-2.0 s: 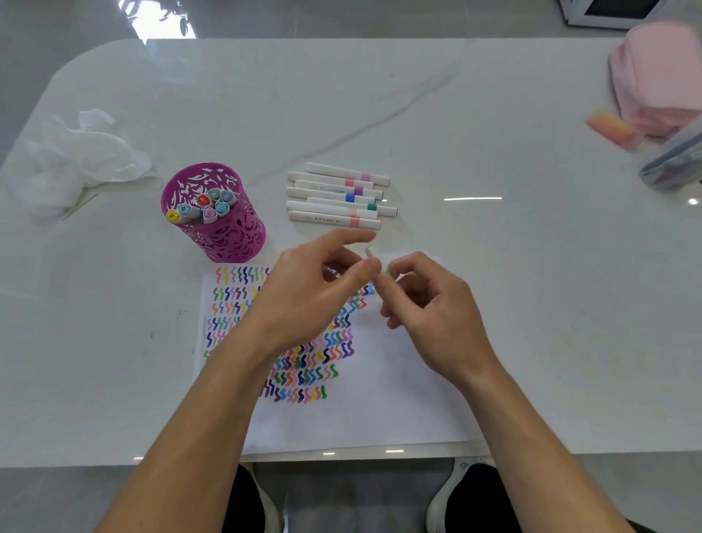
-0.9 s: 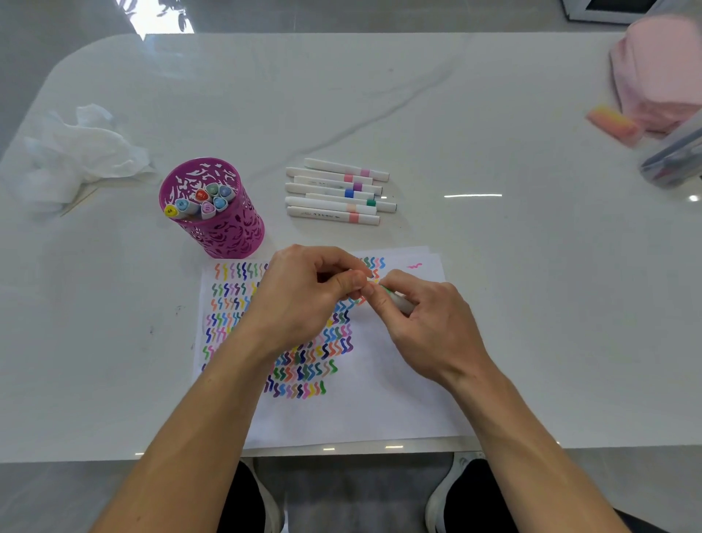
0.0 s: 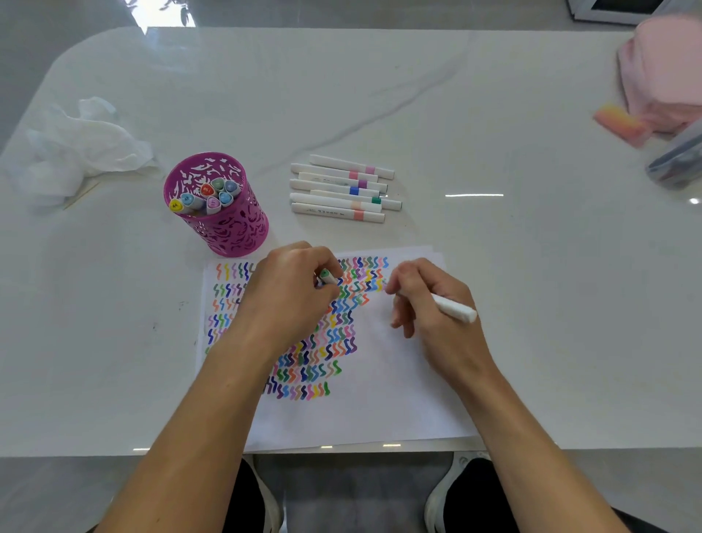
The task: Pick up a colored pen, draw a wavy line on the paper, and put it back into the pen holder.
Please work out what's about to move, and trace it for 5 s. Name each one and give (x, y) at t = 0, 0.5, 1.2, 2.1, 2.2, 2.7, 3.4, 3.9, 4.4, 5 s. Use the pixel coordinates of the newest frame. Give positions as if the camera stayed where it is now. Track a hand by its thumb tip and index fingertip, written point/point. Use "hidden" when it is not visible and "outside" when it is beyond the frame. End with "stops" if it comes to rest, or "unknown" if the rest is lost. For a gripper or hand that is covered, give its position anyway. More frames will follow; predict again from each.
white marker with light green band: (437, 302) (412, 317) (413, 321) (431, 251) (429, 253) (413, 259) (413, 260) (315, 199) (206, 157) (208, 174)
left hand: (338, 281)/(341, 268) (331, 276)/(338, 267) (329, 275)/(337, 267) (343, 243)/(362, 252) (348, 246)/(365, 255) (354, 258)/(369, 259) (358, 260)/(372, 260) (293, 187)/(291, 185) (181, 153)/(176, 134) (187, 166)/(190, 137)
right hand: (397, 270)/(390, 289) (376, 300)/(400, 308) (375, 311)/(400, 316) (427, 246)/(414, 247) (423, 247)/(411, 248) (410, 254)/(403, 254) (415, 255)/(400, 255) (406, 251)/(401, 247) (387, 268)/(390, 263) (396, 266)/(399, 254)

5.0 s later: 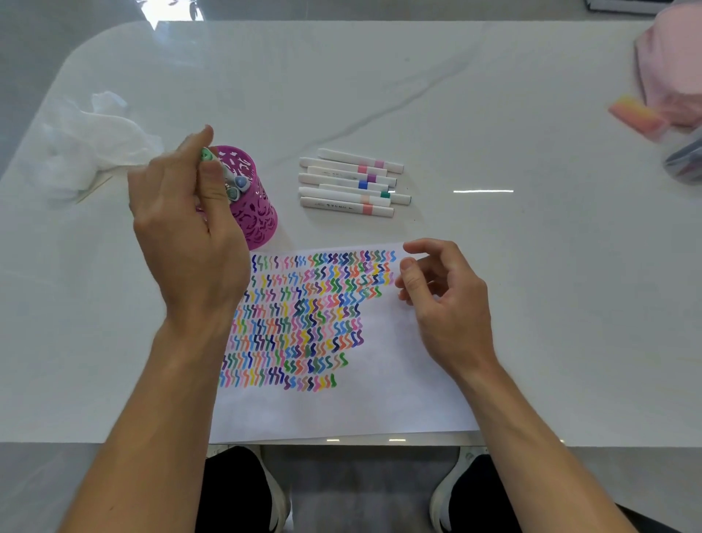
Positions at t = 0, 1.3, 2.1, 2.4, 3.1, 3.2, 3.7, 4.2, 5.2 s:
white marker with coral pink band: (347, 207) (347, 207) (344, 221) (343, 235) (362, 215) (362, 216) (360, 237) (398, 230) (388, 277)
white marker with peach band: (344, 197) (344, 197) (344, 197) (344, 197) (344, 197) (344, 197) (348, 219) (336, 222) (336, 222)
left hand: (198, 158)/(202, 130) (343, 231)/(348, 198) (334, 234)/(346, 215) (339, 228)/(345, 222) (363, 245)/(371, 227) (359, 240)/(373, 218) (359, 235)/(360, 224) (399, 230)/(405, 218) (367, 263)/(375, 262)
right hand: (405, 260)/(408, 248) (419, 270)/(415, 267) (415, 279)/(410, 277) (414, 278)/(410, 279) (413, 275)/(409, 276) (414, 274)/(409, 276) (414, 276)/(409, 277) (412, 251)/(410, 245) (373, 277)/(379, 264)

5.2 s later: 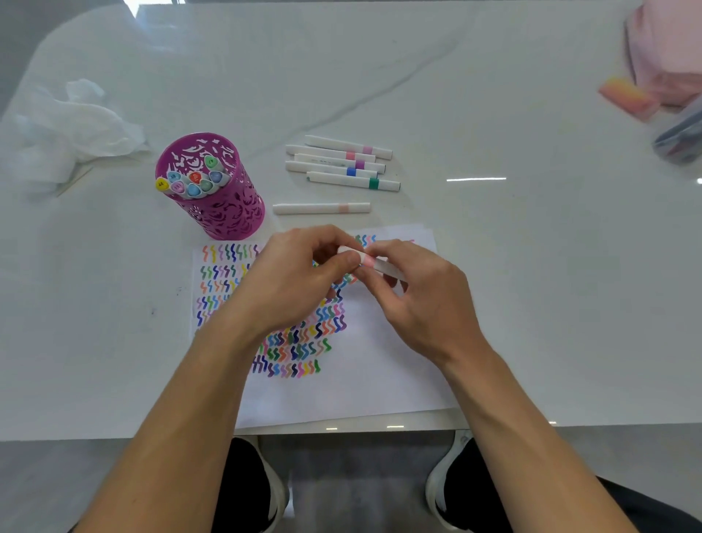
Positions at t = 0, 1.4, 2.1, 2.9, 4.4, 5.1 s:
white marker with coral pink band: (377, 265) (406, 232) (420, 279) (410, 290) (414, 233) (372, 227)
left hand: (355, 251)/(364, 250) (345, 248)/(344, 238) (338, 262)/(329, 253) (338, 261)/(328, 250) (350, 242)/(358, 234) (323, 222)/(328, 214)
right hand: (362, 265)/(368, 251) (408, 246)/(388, 234) (384, 265)/(402, 266) (376, 283)/(398, 288) (394, 235)/(392, 236) (371, 235)/(362, 242)

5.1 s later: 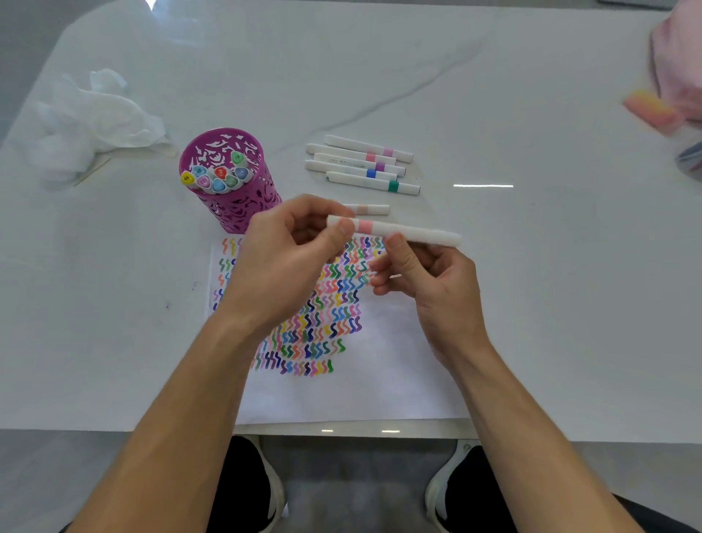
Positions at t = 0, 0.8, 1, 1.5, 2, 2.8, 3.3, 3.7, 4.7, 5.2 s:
white marker with coral pink band: (395, 231) (226, 141) (207, 138) hidden hidden (239, 166) stops
white marker with peach band: (360, 210) (360, 210) (360, 210) (360, 210) (360, 210) (347, 219) (379, 207) (410, 251) (413, 276) (400, 265)
left hand: (347, 223)/(352, 215) (178, 123)/(156, 85) (158, 125)/(139, 82) (238, 156)/(235, 130) (267, 167)/(271, 138) (332, 228)/(334, 205) (355, 213)/(365, 199) (397, 252)/(408, 242) (372, 236)/(376, 242) (355, 237)/(352, 227)
right hand: (395, 239)/(383, 245) (425, 228)/(415, 248) (425, 230)/(416, 248) (429, 231)/(418, 249) (429, 232)/(419, 246) (423, 248)/(417, 257) (412, 244)/(408, 251) (416, 239)/(409, 240) (384, 258)/(396, 284) (417, 260)/(398, 238)

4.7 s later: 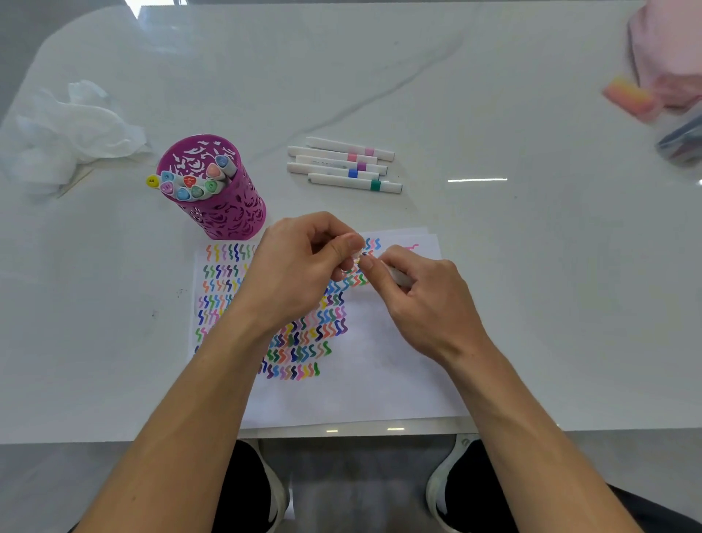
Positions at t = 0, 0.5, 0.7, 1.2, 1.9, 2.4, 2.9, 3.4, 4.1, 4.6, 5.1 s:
white marker with peach band: (395, 274) (382, 263) (427, 258) (413, 291) (412, 290) (415, 292) (436, 237) (432, 238) (417, 245) (418, 241) (356, 201)
left hand: (352, 235)/(357, 241) (337, 238)/(333, 228) (335, 250)/(332, 242) (325, 255)/(323, 242) (323, 257)/(322, 245) (323, 256)/(322, 247) (336, 232)/(348, 225) (348, 237)/(359, 232) (355, 241)/(364, 236) (356, 245)/(362, 242) (318, 194)/(319, 185)
right hand: (365, 257)/(379, 283) (399, 258)/(379, 236) (389, 248)/(385, 259) (378, 280)/(397, 285) (380, 277)/(397, 285) (383, 278)/(400, 289) (403, 234)/(399, 224) (406, 235)/(396, 229) (394, 242)/(389, 240) (394, 240)/(383, 239) (393, 241)/(390, 238)

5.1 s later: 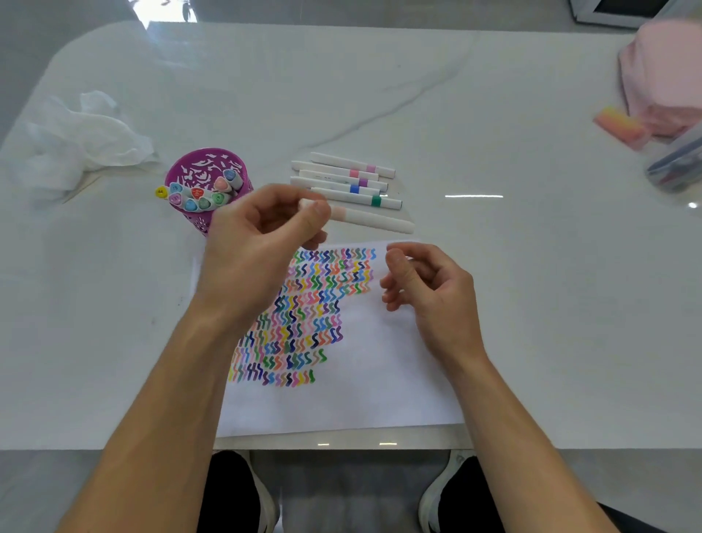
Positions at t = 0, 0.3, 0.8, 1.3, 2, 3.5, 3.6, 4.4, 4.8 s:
white marker with peach band: (358, 217) (258, 168) (150, 151) (211, 180) (223, 186) stops
white marker with dark green band: (356, 198) (356, 198) (356, 198) (356, 198) (356, 198) (357, 198) (354, 203) (364, 220) (385, 246)
left hand: (322, 209)/(323, 201) (219, 160)/(212, 154) (125, 146)/(113, 125) (211, 179)/(204, 152) (222, 180)/(219, 147) (333, 222)/(337, 188) (330, 218)/(334, 190) (333, 230)/(338, 218) (374, 282)/(374, 266)
right hand: (393, 256)/(389, 253) (393, 261)/(391, 262) (386, 269)/(381, 263) (384, 275)/(380, 268) (383, 275)/(378, 269) (395, 275)/(392, 267) (395, 276)/(391, 266) (397, 263)/(389, 260) (381, 251)/(373, 257)

